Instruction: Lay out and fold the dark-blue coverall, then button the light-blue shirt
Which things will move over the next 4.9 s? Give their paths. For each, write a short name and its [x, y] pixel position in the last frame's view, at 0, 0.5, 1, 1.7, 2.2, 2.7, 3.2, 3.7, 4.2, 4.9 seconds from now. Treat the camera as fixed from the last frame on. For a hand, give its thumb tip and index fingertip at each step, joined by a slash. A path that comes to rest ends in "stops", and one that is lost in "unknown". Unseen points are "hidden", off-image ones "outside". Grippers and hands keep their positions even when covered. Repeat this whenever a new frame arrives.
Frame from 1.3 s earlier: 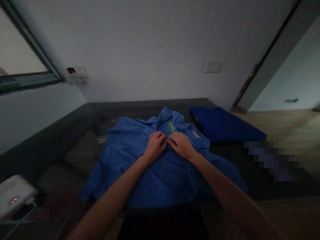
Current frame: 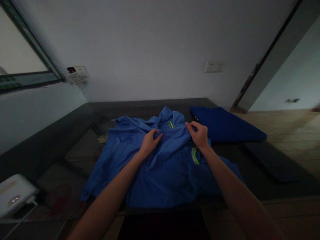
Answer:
left hand: [161, 134]/[160, 135] [167, 137]/[168, 139] [167, 136]/[167, 142] [168, 138]/[168, 140] [168, 138]/[168, 141] [165, 137]/[166, 139] [165, 139]/[166, 139] [168, 139]/[169, 134] [167, 138]/[168, 136] [154, 131]/[157, 131]
right hand: [186, 124]/[189, 131] [168, 137]/[167, 135] [168, 142]/[170, 143] [170, 140]/[170, 140] [170, 139]/[170, 140] [170, 137]/[171, 140] [168, 139]/[169, 142] [171, 137]/[171, 138] [170, 137]/[169, 136] [173, 133]/[173, 133]

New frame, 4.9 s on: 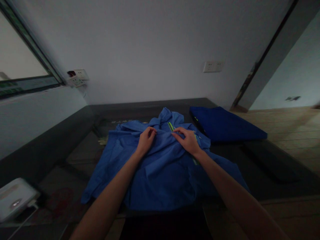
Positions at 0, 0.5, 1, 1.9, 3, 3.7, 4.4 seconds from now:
left hand: [154, 132]/[157, 133] [159, 136]/[159, 136] [163, 135]/[165, 137] [161, 141]/[165, 138] [166, 139]/[166, 141] [166, 140]/[166, 141] [167, 140]/[169, 136]
right hand: [172, 134]/[173, 134] [183, 126]/[182, 128] [170, 137]/[167, 132] [170, 139]/[171, 139] [169, 141]/[168, 140] [169, 140]/[169, 142] [170, 138]/[170, 140]

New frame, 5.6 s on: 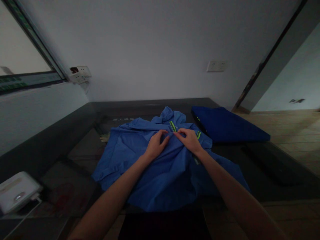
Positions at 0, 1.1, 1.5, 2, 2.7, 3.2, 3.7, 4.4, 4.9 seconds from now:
left hand: [168, 137]/[169, 134] [166, 137]/[168, 137] [169, 139]/[169, 136] [166, 138]/[167, 137] [169, 139]/[168, 140] [167, 139]/[168, 140] [168, 139]/[167, 134] stops
right hand: [174, 133]/[177, 138] [168, 140]/[170, 138] [171, 138]/[172, 137] [171, 137]/[171, 137] [171, 137]/[171, 137] [170, 137]/[170, 139] [171, 136]/[171, 137] [171, 138]/[169, 137] [170, 139]/[168, 138]

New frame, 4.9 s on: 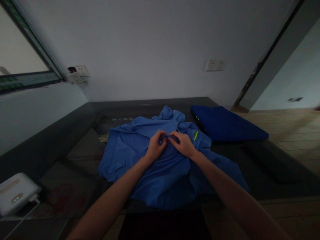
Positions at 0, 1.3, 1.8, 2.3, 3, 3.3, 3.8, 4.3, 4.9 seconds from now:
light-blue work shirt: [164, 161] [164, 160] [161, 159] [152, 164] [175, 166] [181, 163] [109, 128] [100, 125] [95, 129]
left hand: [165, 139]/[167, 136] [143, 129]/[144, 127] unknown
right hand: [169, 139]/[168, 138] [190, 132]/[190, 133] [214, 171]/[210, 167] [191, 159]/[190, 154] [183, 169]/[179, 160] [189, 168]/[186, 158] [185, 168]/[181, 165] [184, 169]/[180, 167] [187, 168]/[182, 166]

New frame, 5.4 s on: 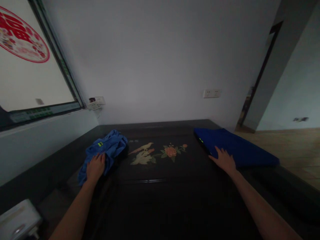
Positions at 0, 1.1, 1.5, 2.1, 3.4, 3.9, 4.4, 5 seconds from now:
dark-blue coverall with reflective stripes: [231, 147] [170, 179] [171, 181] [171, 146] [175, 175] [172, 166] [170, 184] [176, 190]
left hand: [105, 156]/[105, 153] [140, 161]/[139, 156] [141, 162]/[141, 159] [160, 159]/[164, 152] [165, 165]/[168, 171] [129, 146]/[135, 145] [112, 142]/[116, 151] [164, 176]/[165, 161]
right hand: [211, 154]/[216, 146] outside/[152, 219] [188, 237]/[178, 217] [176, 158]/[174, 157] [173, 167]/[172, 170] unknown

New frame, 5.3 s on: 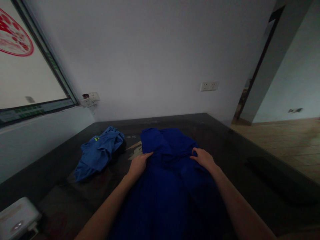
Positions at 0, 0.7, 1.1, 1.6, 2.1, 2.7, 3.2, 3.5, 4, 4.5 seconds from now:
dark-blue coverall with reflective stripes: [167, 183] [163, 183] [161, 183] [160, 182] [159, 181] [160, 179] [152, 177] [151, 176] [177, 171] [182, 174]
left hand: [146, 158]/[153, 152] [131, 155]/[133, 150] [151, 162]/[156, 155] [143, 151]/[145, 151] [104, 140]/[110, 141] [140, 159]/[141, 148] [182, 223]/[183, 203] [173, 219]/[182, 205] [143, 167]/[148, 168] [136, 152]/[138, 155]
right hand: [192, 157]/[192, 154] [190, 150]/[192, 150] [175, 166]/[171, 156] [181, 152]/[184, 153] [222, 135]/[222, 139] [190, 142]/[192, 145] [161, 145]/[157, 139] [162, 149]/[163, 142] [183, 145]/[187, 143] [197, 153]/[199, 148]

